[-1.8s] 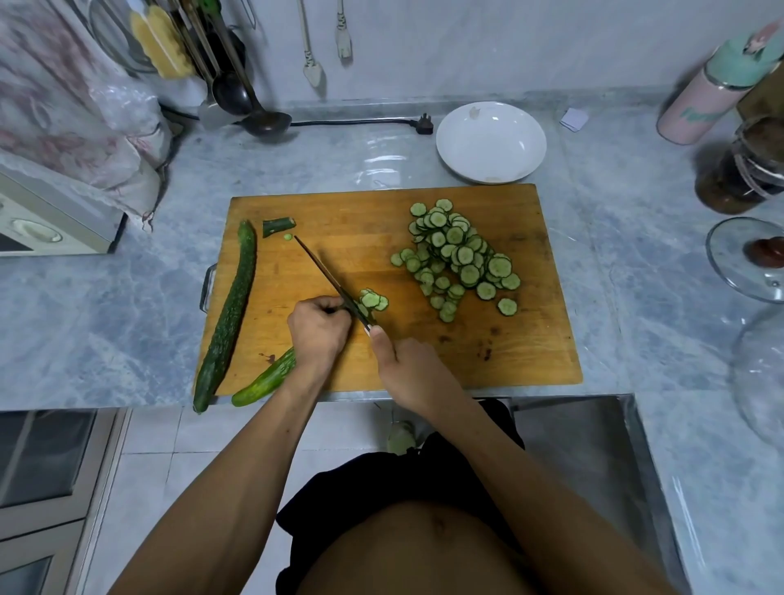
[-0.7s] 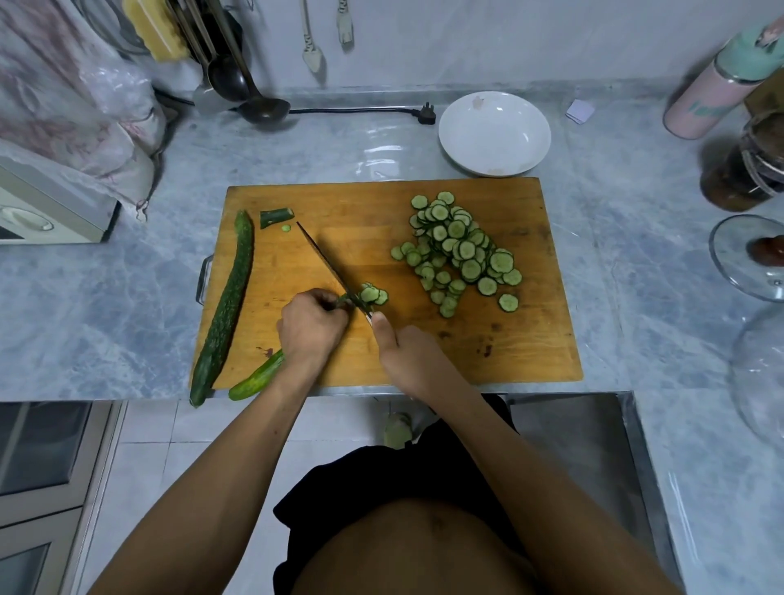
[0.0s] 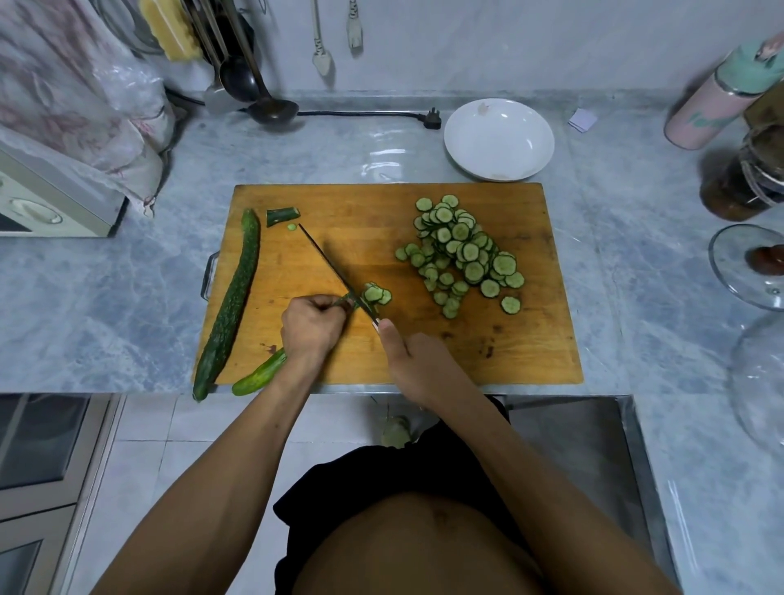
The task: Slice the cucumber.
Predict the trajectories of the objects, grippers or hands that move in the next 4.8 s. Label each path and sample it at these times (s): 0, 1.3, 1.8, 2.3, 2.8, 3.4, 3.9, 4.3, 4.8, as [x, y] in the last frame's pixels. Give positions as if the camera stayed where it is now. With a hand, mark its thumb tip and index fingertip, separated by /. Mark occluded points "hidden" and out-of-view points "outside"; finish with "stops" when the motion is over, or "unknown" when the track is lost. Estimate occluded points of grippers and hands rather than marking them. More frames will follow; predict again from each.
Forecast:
cleaver knife: [343, 280] [331, 279] [332, 274] [411, 257] [390, 266] [417, 260] [382, 254] [381, 259] [366, 263]
cut cucumber with light green end: [273, 366] [273, 367] [272, 366] [277, 365] [273, 367] [289, 354] [300, 347] [306, 349] [310, 350]
left hand: [343, 302]/[344, 300] [338, 304]/[342, 297] [340, 303]/[344, 299] [349, 298]/[342, 294] [342, 299]/[337, 287] [352, 311]/[351, 292] [362, 290]/[352, 279] [361, 302]/[361, 286] [362, 299]/[364, 294]
right hand: [380, 318]/[399, 377] [372, 318]/[388, 375] [363, 312]/[371, 368] [439, 275]/[439, 334] [430, 297]/[446, 353] [452, 280]/[455, 334] [422, 286]/[438, 335] [427, 280]/[438, 328] [415, 290]/[446, 334]

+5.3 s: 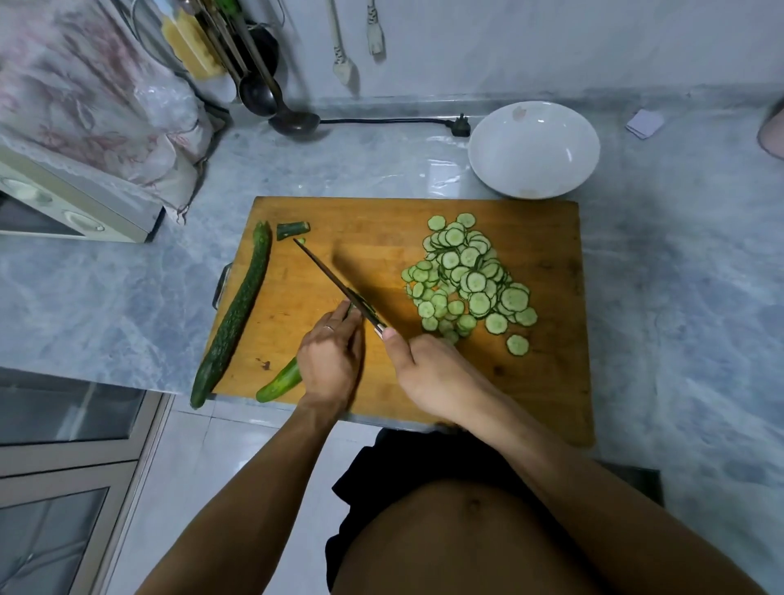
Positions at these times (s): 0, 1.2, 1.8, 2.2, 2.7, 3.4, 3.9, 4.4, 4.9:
cleaver knife: [343, 290] [374, 298] [410, 332] [423, 326] [429, 326] [362, 280] [345, 301] [344, 299] [341, 286]
cut cucumber with light green end: [292, 375] [336, 325] hidden hidden hidden [283, 378] stops
left hand: [353, 328]/[359, 315] [312, 287]/[305, 268] [434, 311]/[423, 278] [420, 299]/[448, 302] [409, 281]/[452, 263] [357, 325]/[352, 310] [360, 327]/[360, 320] [357, 324]/[356, 317] [357, 322]/[355, 314]
right hand: [385, 325]/[406, 377] [421, 343]/[457, 362] [436, 359]/[470, 356] [441, 354]/[472, 352] [456, 361]/[489, 367] [402, 323]/[427, 373] [389, 349]/[408, 386] [385, 346]/[405, 391] [376, 329]/[391, 374]

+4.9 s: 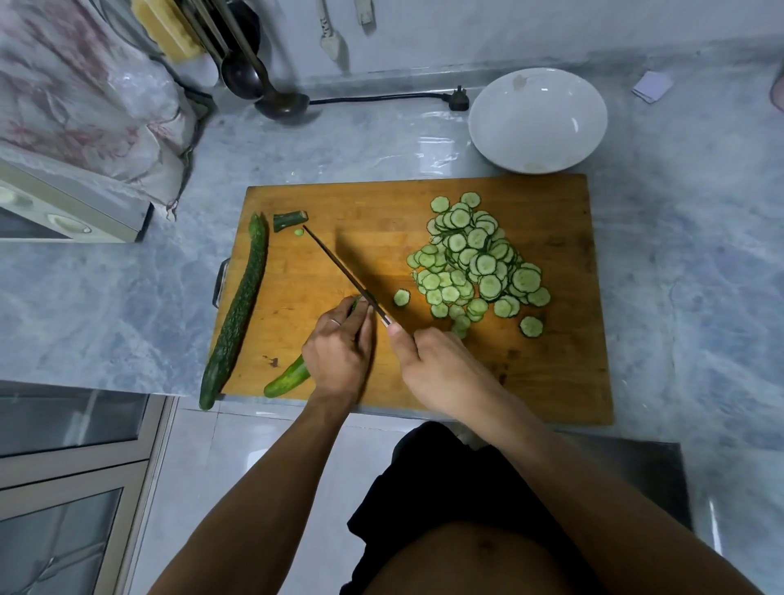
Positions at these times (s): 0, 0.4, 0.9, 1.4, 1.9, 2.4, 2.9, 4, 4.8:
cleaver knife: [349, 277] [349, 275] [346, 289] [346, 282] [348, 291] [345, 290] [341, 288] [341, 287] [352, 308]
right hand: [388, 321]/[406, 365] [389, 315]/[408, 364] [390, 334]/[414, 384] [389, 320]/[408, 370] [395, 334]/[416, 385] [389, 334]/[413, 385] [384, 329]/[406, 374] [385, 325]/[409, 372] [401, 349]/[431, 398]

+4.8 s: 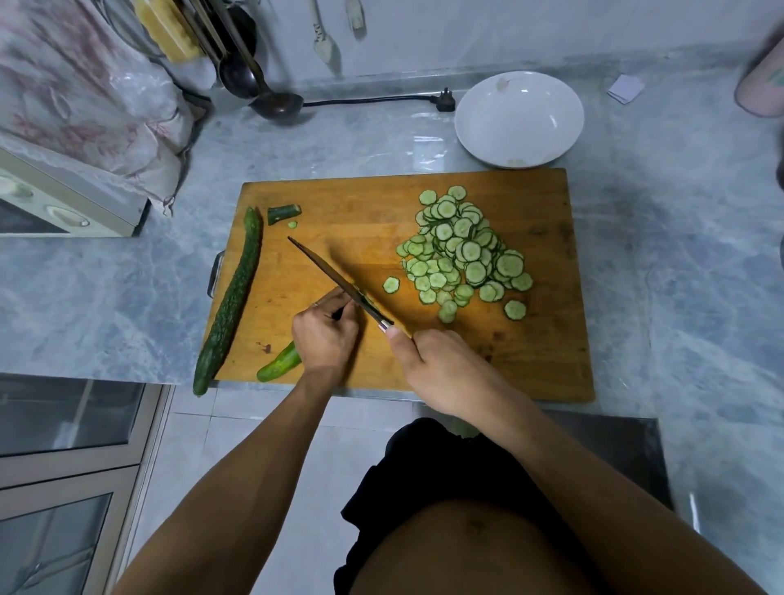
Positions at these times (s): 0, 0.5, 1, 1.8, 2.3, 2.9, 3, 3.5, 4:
cleaver knife: [342, 285] [340, 270] [337, 271] [339, 280] [328, 269] [341, 290] [341, 289] [324, 273] [339, 289]
right hand: [389, 324]/[417, 371] [380, 304]/[406, 351] [377, 304]/[404, 353] [384, 317]/[413, 369] [369, 306]/[391, 354] [387, 328]/[418, 384] [386, 327]/[417, 383] [364, 309]/[384, 355] [382, 325]/[410, 374]

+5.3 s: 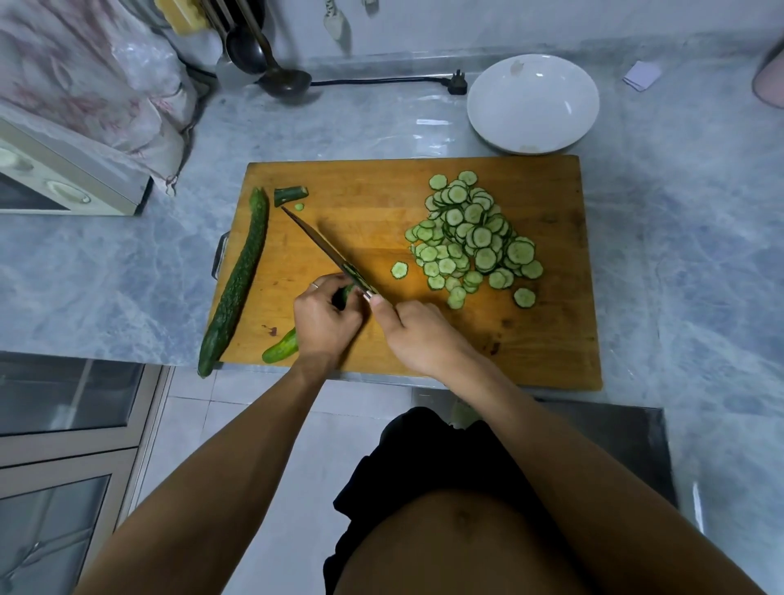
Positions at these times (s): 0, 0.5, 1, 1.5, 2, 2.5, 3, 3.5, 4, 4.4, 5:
cleaver knife: [330, 252] [350, 278] [347, 272] [346, 258] [342, 273] [340, 269] [335, 264] [344, 279] [335, 273] [328, 256] [335, 279]
right hand: [372, 293]/[395, 342] [398, 321]/[427, 375] [390, 311]/[413, 365] [386, 293]/[403, 345] [388, 314]/[413, 371] [380, 306]/[405, 359] [372, 305]/[392, 357] [390, 321]/[417, 372] [376, 314]/[404, 365] [369, 295]/[388, 346] [382, 317]/[412, 369]

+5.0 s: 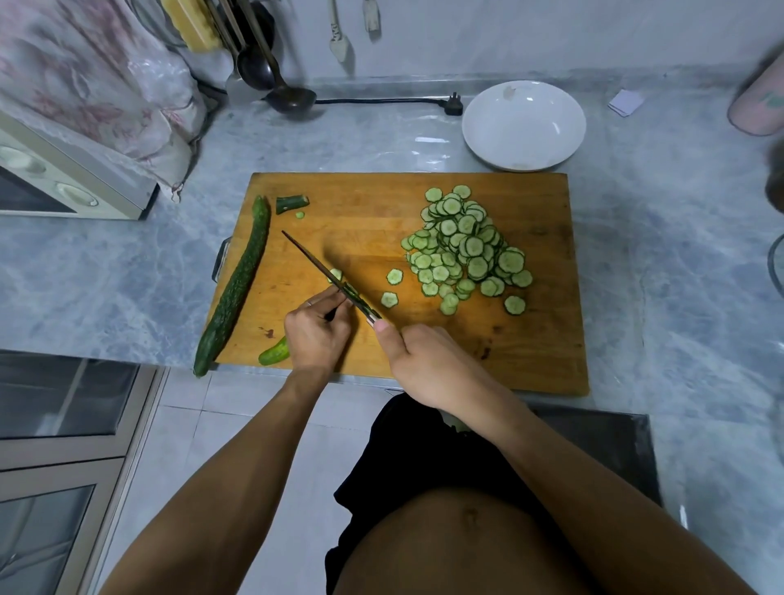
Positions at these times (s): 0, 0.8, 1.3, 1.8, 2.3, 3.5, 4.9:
cleaver knife: [332, 278] [324, 283] [311, 286] [319, 271] [413, 255] [432, 279] [427, 275]
cut cucumber with light green end: [281, 351] [276, 363] [269, 368] [269, 368] [278, 346] hidden hidden
pile of cucumber slices: [463, 248] [463, 248] [463, 248] [463, 248] [472, 241] stops
left hand: [343, 302]/[349, 304] [336, 307]/[337, 300] [325, 310]/[332, 306] [329, 311]/[327, 304] [346, 302]/[344, 289] [454, 258]/[459, 241] [408, 214]/[433, 204]
right hand: [376, 316]/[404, 368] [373, 313]/[403, 366] [355, 309]/[390, 355] [358, 302]/[381, 352] [443, 270]/[439, 329] [464, 309]/[499, 318] [453, 309]/[492, 330]

